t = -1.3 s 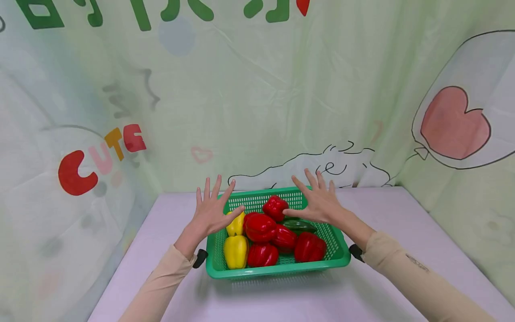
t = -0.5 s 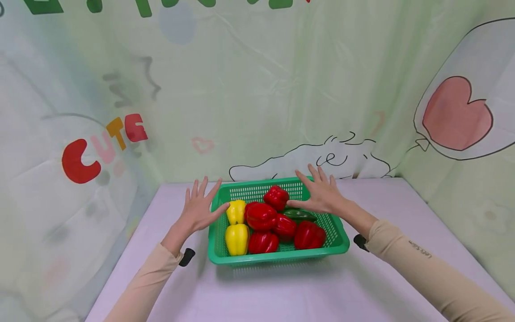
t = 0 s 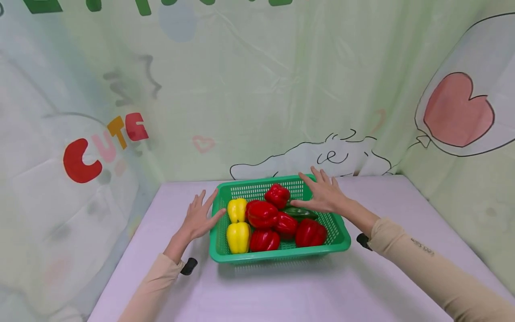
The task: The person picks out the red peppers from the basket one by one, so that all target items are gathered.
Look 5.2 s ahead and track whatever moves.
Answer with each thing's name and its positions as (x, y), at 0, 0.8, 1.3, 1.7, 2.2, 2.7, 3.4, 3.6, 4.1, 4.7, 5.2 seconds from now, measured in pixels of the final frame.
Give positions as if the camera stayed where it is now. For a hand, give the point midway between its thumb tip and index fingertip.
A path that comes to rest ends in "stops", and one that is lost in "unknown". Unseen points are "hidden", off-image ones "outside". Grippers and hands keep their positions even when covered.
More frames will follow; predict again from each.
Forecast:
red bell pepper: (262, 214) (262, 214) (262, 214) (262, 214) (262, 218) (265, 219) (278, 211) (282, 207) (292, 196) (321, 178) (345, 182)
right hand: (308, 186) (305, 186) (282, 193) (264, 200) (261, 211) (265, 211) (279, 204) (285, 200) (300, 187) (331, 170) (356, 174)

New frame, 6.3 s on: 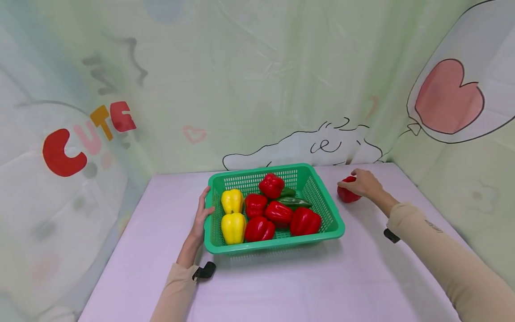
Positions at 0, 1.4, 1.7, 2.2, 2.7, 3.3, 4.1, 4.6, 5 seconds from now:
red bell pepper: (271, 186) (271, 186) (269, 185) (268, 185) (267, 181) (282, 174) (330, 155) (338, 168) (336, 174)
right hand: (358, 179) (291, 175) (285, 177) (283, 176) (279, 174) (294, 170) (343, 153) (350, 168) (348, 172)

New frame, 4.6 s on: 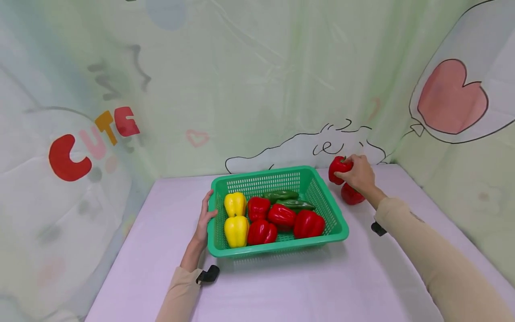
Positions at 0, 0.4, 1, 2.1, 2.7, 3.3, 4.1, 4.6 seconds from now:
right hand: (353, 169) (351, 174) (350, 174) (331, 168) (365, 165) (358, 171) (353, 170) (350, 169)

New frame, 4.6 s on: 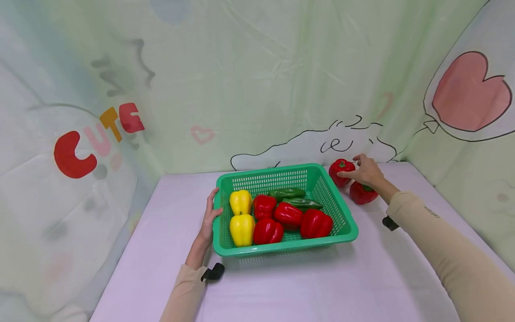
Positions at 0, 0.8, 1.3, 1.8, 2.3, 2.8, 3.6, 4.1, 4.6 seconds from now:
red bell pepper: (288, 215) (288, 215) (288, 215) (288, 215) (285, 214) (284, 213) (287, 210) (292, 202) (301, 198)
right hand: (359, 167) (361, 167) (349, 164) (309, 195) (293, 215) (292, 214) (298, 207) (304, 200) (317, 195)

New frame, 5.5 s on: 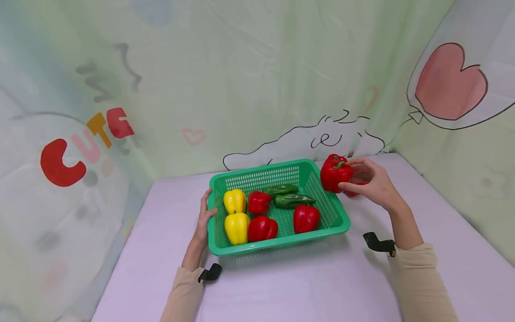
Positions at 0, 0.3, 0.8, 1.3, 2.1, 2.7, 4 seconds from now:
red bell pepper: (336, 177) (360, 175) (377, 185) (377, 195) (374, 197) stops
right hand: (355, 174) (379, 173) (393, 180) (391, 193) (389, 196) (384, 193) (309, 205)

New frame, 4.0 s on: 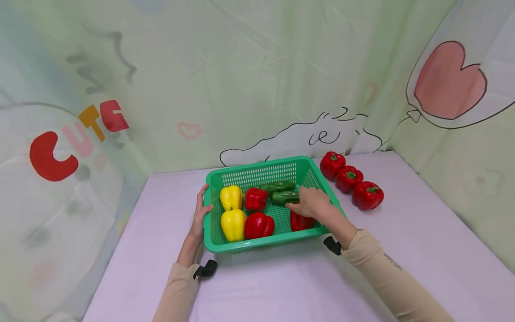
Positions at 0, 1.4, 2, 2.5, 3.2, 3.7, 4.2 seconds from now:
red bell pepper: (303, 218) (303, 192) (324, 153) (346, 140) (357, 154) (354, 158) (354, 157)
right hand: (306, 203) (311, 183) (336, 146) (358, 133) (370, 149) (366, 153) (366, 152)

